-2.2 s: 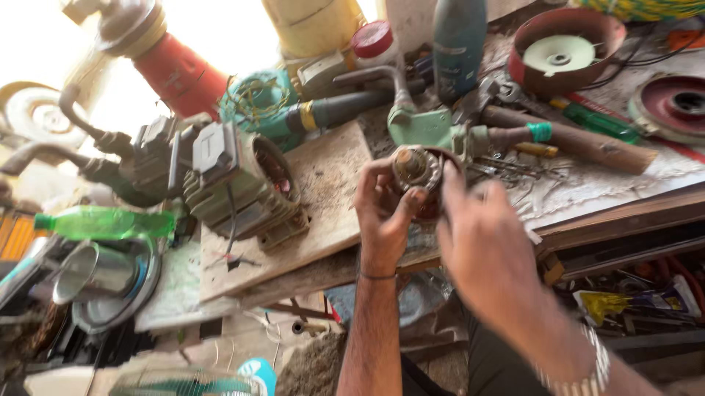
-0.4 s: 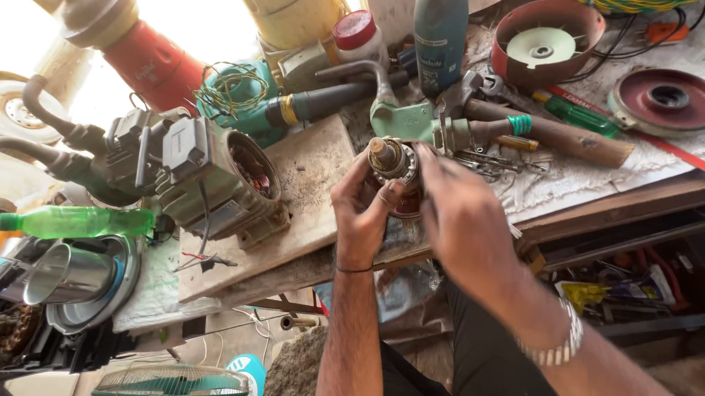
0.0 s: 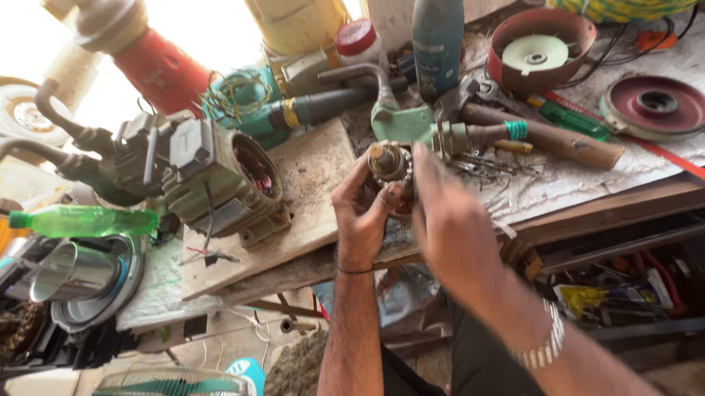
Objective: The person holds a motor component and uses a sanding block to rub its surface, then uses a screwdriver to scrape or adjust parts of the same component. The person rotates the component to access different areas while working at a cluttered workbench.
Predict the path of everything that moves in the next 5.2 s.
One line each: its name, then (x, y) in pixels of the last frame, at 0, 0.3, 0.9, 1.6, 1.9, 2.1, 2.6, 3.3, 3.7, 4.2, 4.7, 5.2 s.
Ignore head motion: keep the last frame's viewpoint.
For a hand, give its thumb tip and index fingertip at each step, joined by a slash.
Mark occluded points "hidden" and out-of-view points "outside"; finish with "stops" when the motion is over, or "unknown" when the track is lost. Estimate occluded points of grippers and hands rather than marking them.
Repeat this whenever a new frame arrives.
brown sanding block: (416, 176) (411, 200) (412, 192) (412, 178) (410, 176) (402, 204) (412, 181) (410, 184) (445, 169) (474, 159) (470, 168) (416, 182)
left hand: (399, 186)/(384, 147) (397, 181)/(382, 145) (401, 175)/(382, 153) (392, 181)/(376, 151) (393, 182)/(375, 151) (392, 179)/(380, 155) (390, 176)/(373, 159) (390, 178)/(367, 166) (395, 182)/(369, 167) (401, 182)/(375, 163) (402, 185)/(374, 165) (398, 184)/(371, 169)
right hand: (419, 208)/(423, 154) (418, 214)/(424, 164) (415, 206)/(421, 159) (415, 215)/(421, 160) (414, 200)/(415, 149) (408, 230)/(410, 183) (413, 200)/(424, 147) (416, 200)/(418, 146) (441, 192)/(438, 157) (472, 187)/(482, 156) (459, 174)/(474, 165) (409, 211)/(429, 154)

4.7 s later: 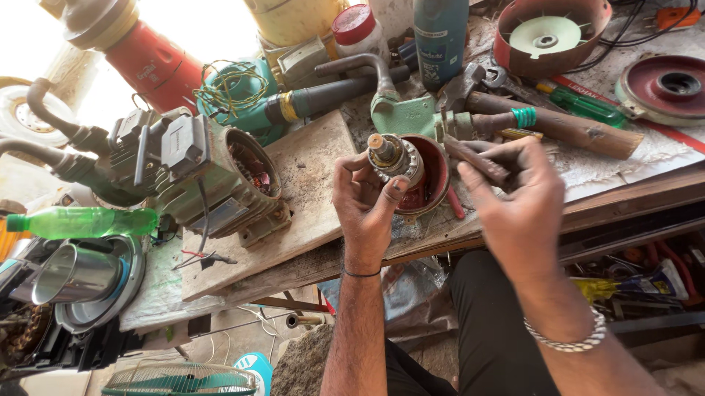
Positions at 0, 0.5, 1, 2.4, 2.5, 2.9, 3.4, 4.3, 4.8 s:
brown sanding block: (476, 161) (420, 176) (414, 195) (423, 169) (432, 173) (419, 193) (415, 180) (420, 167) (422, 160)
left hand: (405, 179)/(376, 160) (401, 179)/(373, 163) (397, 183)/(372, 168) (408, 170)/(376, 159) (393, 176)/(376, 143) (398, 174)/(379, 138) (399, 178)/(376, 144) (411, 172)/(378, 152) (395, 173)/(380, 140)
right hand: (464, 167)/(480, 157) (413, 206)/(433, 147) (416, 206)/(429, 146) (431, 195)/(435, 147) (431, 197)/(437, 154) (420, 209)/(433, 154) stops

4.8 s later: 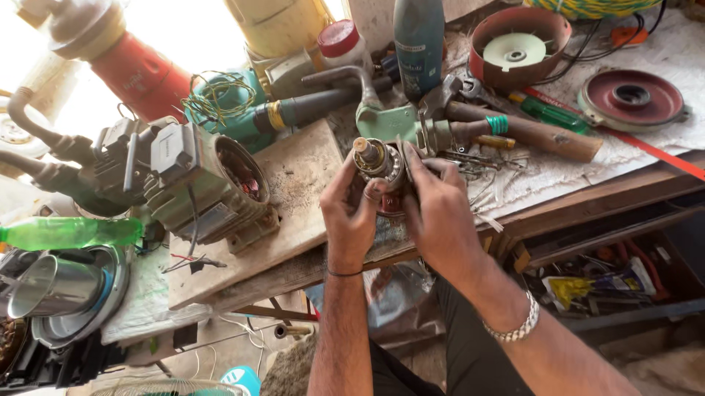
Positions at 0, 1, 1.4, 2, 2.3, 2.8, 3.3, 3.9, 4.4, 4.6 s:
metal motor rotor with shaft and bearing: (378, 162) (392, 161) (392, 153) (383, 151) (380, 151) (376, 154) (375, 158) (377, 163) (372, 162) (369, 161)
brown sanding block: (405, 165) (425, 198) (420, 178) (410, 169) (409, 169) (403, 179) (405, 165) (406, 178) (401, 168) (401, 189)
left hand: (381, 178)/(365, 147) (401, 177)/(379, 140) (400, 169)/(375, 138) (394, 172)/(371, 142) (388, 175)/(366, 137) (389, 171)/(365, 141) (383, 179)/(366, 140) (388, 183)/(364, 147) (382, 180)/(364, 151) (378, 179)/(365, 156)
right hand: (407, 209)/(415, 156) (428, 210)/(421, 155) (419, 195)/(416, 143) (411, 209)/(417, 153) (412, 208)/(417, 151) (401, 202)/(412, 147) (409, 199)/(412, 142) (398, 214)/(413, 159) (398, 198)/(406, 144) (399, 209)/(405, 153)

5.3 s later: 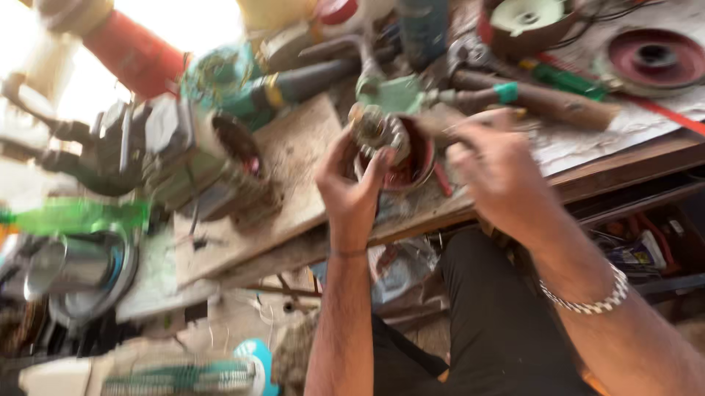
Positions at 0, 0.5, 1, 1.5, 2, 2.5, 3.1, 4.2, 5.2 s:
metal motor rotor with shaft and bearing: (379, 132) (379, 135) (375, 136) (369, 138) (366, 140) (364, 142) (371, 144) (379, 149) (384, 151)
brown sanding block: (443, 126) (466, 162) (477, 166) (476, 165) (453, 171) (400, 168) (405, 158) (409, 163) (415, 169)
left hand: (389, 150)/(370, 122) (420, 150)/(362, 116) (402, 160)/(341, 86) (414, 145)/(322, 94) (402, 163)/(350, 95) (385, 162)/(364, 116) (384, 166)/(372, 138) (392, 168)/(373, 131) (395, 169)/(369, 141)
right hand: (450, 150)/(437, 121) (481, 184)/(473, 148) (490, 184)/(484, 148) (489, 187)/(479, 153) (464, 193)/(458, 160) (398, 188)/(409, 138) (399, 165)/(406, 118) (410, 182)/(419, 138) (410, 179)/(418, 140)

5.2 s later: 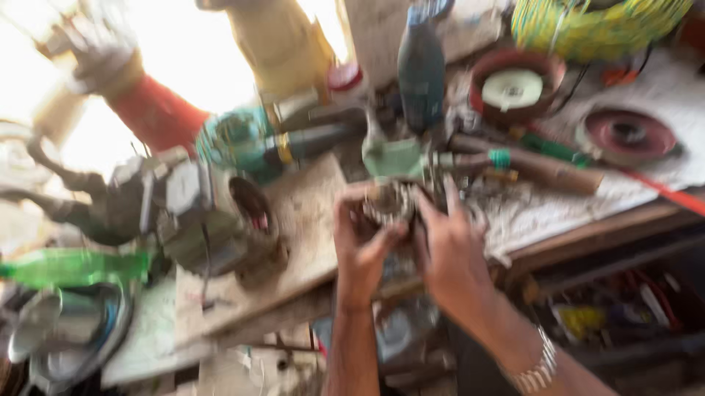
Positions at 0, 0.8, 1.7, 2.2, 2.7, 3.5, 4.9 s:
brown sanding block: (419, 223) (420, 214) (426, 221) (421, 210) (428, 204) (423, 216) (427, 199)
left hand: (398, 223)/(373, 195) (394, 216)/(382, 177) (396, 218)/(382, 179) (400, 216)/(384, 183) (407, 215)/(379, 195) (408, 214)/(380, 198) (414, 212)/(381, 189)
right hand: (414, 233)/(421, 195) (419, 236)/(424, 185) (423, 234)/(424, 191) (423, 228)/(423, 190) (426, 224)/(426, 193) (429, 232)/(425, 191) (424, 230)/(424, 198)

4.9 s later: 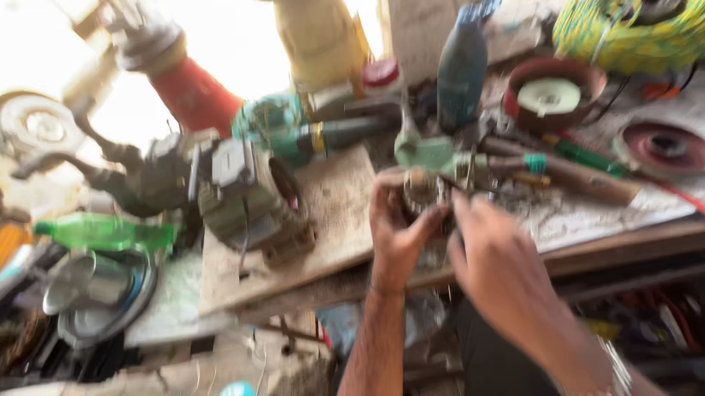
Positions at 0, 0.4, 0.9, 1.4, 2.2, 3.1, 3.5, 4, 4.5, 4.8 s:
brown sanding block: (454, 198) (451, 207) (452, 207) (452, 197) (453, 218) (454, 209) (452, 204) (452, 213) (446, 212) (475, 194)
left hand: (441, 209)/(411, 184) (434, 207)/(418, 178) (425, 204)/(405, 179) (427, 209)/(419, 172) (436, 212)/(418, 174) (427, 211)/(404, 179) (428, 210)/(414, 168) (425, 208)/(413, 178) (419, 208)/(410, 179) (427, 208)/(410, 176)
right hand: (449, 227)/(451, 197) (452, 232)/(452, 202) (451, 228)/(455, 195) (449, 223)/(451, 190) (457, 235)/(458, 195) (446, 236)/(450, 197) (450, 233)/(453, 192) (453, 233)/(454, 189) (445, 222)/(447, 186) (483, 207)/(484, 183)

